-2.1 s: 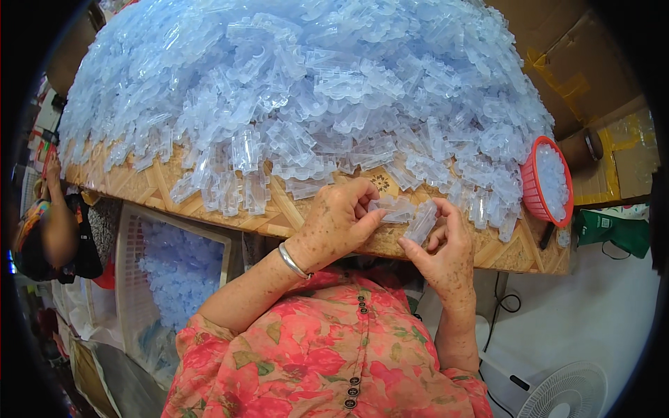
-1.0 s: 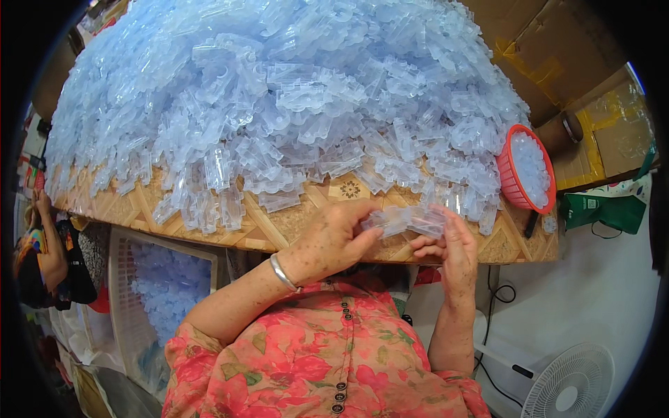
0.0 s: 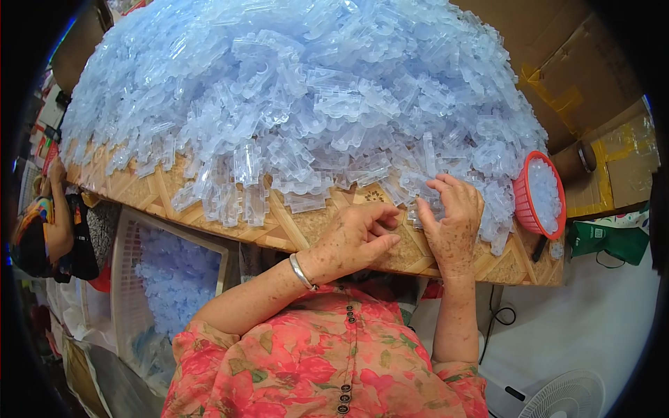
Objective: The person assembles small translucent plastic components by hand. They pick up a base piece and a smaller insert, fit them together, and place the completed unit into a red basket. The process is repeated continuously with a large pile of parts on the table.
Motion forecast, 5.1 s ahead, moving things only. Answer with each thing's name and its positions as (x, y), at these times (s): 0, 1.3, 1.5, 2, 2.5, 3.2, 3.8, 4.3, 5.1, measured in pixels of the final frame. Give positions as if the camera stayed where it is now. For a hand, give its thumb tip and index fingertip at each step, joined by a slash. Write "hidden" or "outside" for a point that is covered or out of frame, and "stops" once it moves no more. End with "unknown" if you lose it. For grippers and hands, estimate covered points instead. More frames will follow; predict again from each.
translucent plastic base piece: hidden (442, 193) (422, 204) (410, 210) (399, 220) (381, 202) (380, 205) (376, 206) (394, 214)
translucent plastic mating half: hidden hidden hidden hidden hidden (434, 219) (420, 228) (420, 233) (412, 226)
left hand: (392, 239)/(397, 212) (404, 221)/(406, 187) (411, 210)/(421, 190) (393, 207)/(407, 200) (384, 199)/(401, 201) (367, 191)/(387, 187) (365, 196)/(385, 186) (362, 192)/(385, 189) (385, 214)/(400, 192)
right hand: (424, 201)/(432, 183) (430, 194)/(449, 163) (419, 215)/(435, 190) (414, 225)/(431, 198) (383, 246)/(416, 231) (429, 227)/(437, 211) (419, 251)/(419, 223) (437, 242)/(413, 209) (399, 248)/(423, 194)

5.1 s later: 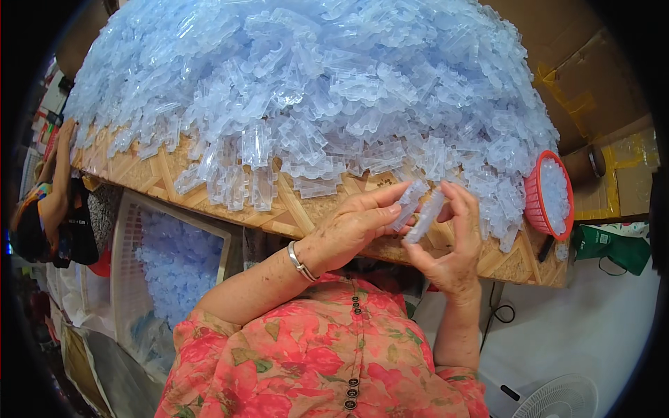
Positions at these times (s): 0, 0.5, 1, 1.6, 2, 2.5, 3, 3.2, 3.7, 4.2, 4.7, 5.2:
translucent plastic base piece: (408, 204) (412, 204) (416, 211) (419, 214) (425, 215) stops
left hand: (399, 204)/(413, 182) (403, 214)/(413, 185) (409, 221)/(420, 188) (410, 229)/(421, 191) (411, 232)/(429, 193) (409, 239)/(427, 194) (409, 232)/(425, 196) (414, 231)/(427, 196) (410, 229)/(427, 198) (408, 226)/(429, 191) (413, 220)/(428, 191) (416, 246)/(435, 192)
right hand: (410, 239)/(439, 185) (401, 233)/(437, 188) (398, 232)/(436, 188) (392, 233)/(444, 192) (394, 233)/(450, 198) (396, 236)/(450, 197) (398, 230)/(451, 196) (403, 233)/(456, 201) (402, 230)/(455, 200) (399, 229)/(454, 202) (397, 228)/(447, 199) (394, 235)/(454, 200)

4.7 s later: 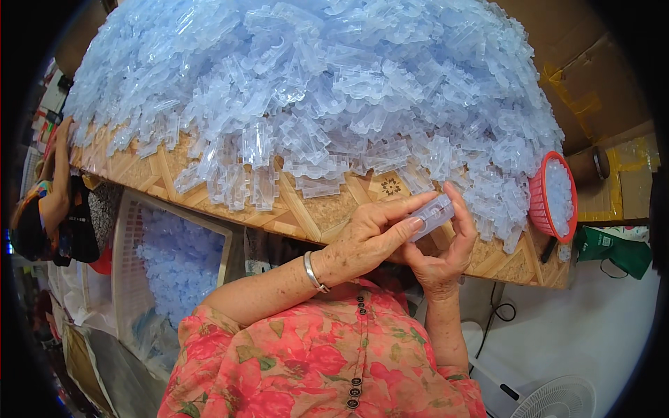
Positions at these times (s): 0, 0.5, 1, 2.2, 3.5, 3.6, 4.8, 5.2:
translucent plastic base piece: (431, 216) (433, 217) (418, 222) (407, 216) (413, 217) (413, 216) (411, 216) (415, 223)
translucent plastic mating half: (433, 218) (435, 219) (419, 225) (407, 217) (413, 219) (413, 218) (411, 219) (415, 225)
small translucent plastic insert: hidden hidden hidden (561, 197) (416, 213) (415, 214) (414, 215) hidden
left hand: (418, 222)/(434, 192) (421, 248)/(440, 194) (407, 232)/(422, 201) (393, 228)/(404, 200) (402, 229)/(408, 201) (402, 229)/(408, 200) (402, 226)/(406, 194) (420, 220)/(426, 213)
right hand: (402, 228)/(453, 201) (398, 236)/(460, 202) (418, 239)/(435, 214) (558, 196)/(566, 193) (418, 224)/(424, 205) (419, 225)/(424, 204) (425, 219)/(439, 205) (422, 215)/(424, 217)

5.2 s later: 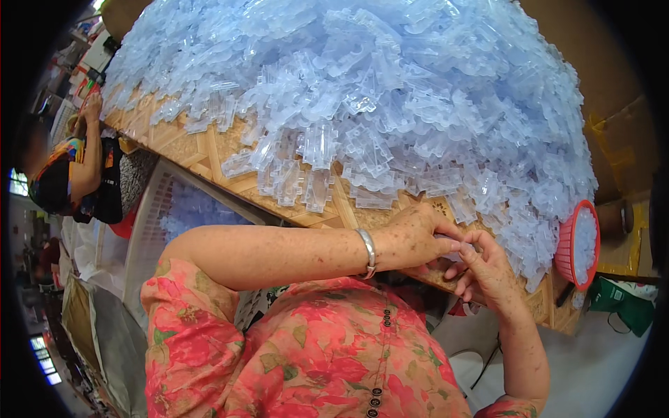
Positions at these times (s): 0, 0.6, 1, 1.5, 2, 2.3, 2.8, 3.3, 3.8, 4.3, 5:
translucent plastic base piece: (452, 249) (452, 256) (451, 246) (450, 246) (447, 246) (450, 248) (454, 247) (215, 230) hidden hidden hidden
translucent plastic mating half: (452, 251) (452, 257) (451, 248) (450, 248) (447, 248) (450, 250) (454, 249) (215, 231) hidden hidden hidden
translucent plastic shell half: hidden hidden hidden hidden hidden hidden hidden hidden (469, 225) (446, 241) (445, 246)
left hand: (457, 247)/(463, 241) (452, 253)/(463, 241) (452, 245)/(462, 237) (432, 258)/(451, 227) (431, 251)/(447, 225) (450, 243)/(458, 231) (450, 248)/(457, 234) (227, 240)/(221, 221) (409, 265)/(423, 236) (425, 251)/(442, 215) (429, 254)/(450, 222)
right hand: (460, 243)/(460, 244) (453, 247)/(456, 246) (455, 241)/(456, 242) (449, 265)/(461, 239) (451, 263)/(461, 245) (458, 243)/(458, 236) (457, 236)/(452, 236) (456, 243)/(453, 235) (457, 230)/(471, 212) (453, 262)/(459, 251) (453, 264)/(461, 249)

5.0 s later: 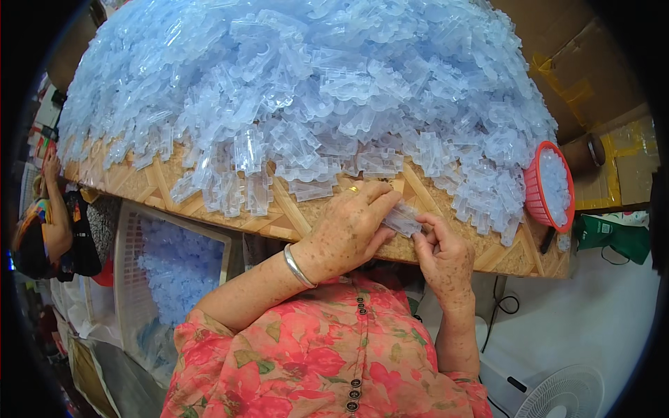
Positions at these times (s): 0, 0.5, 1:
clear rectangular plastic shell: (257, 194) (257, 194) (269, 206)
left hand: (387, 231)/(399, 194) (268, 225)/(250, 205) (287, 243)/(282, 220)
right hand: (417, 236)/(421, 219) (437, 230)/(441, 214) (348, 240)/(347, 219)

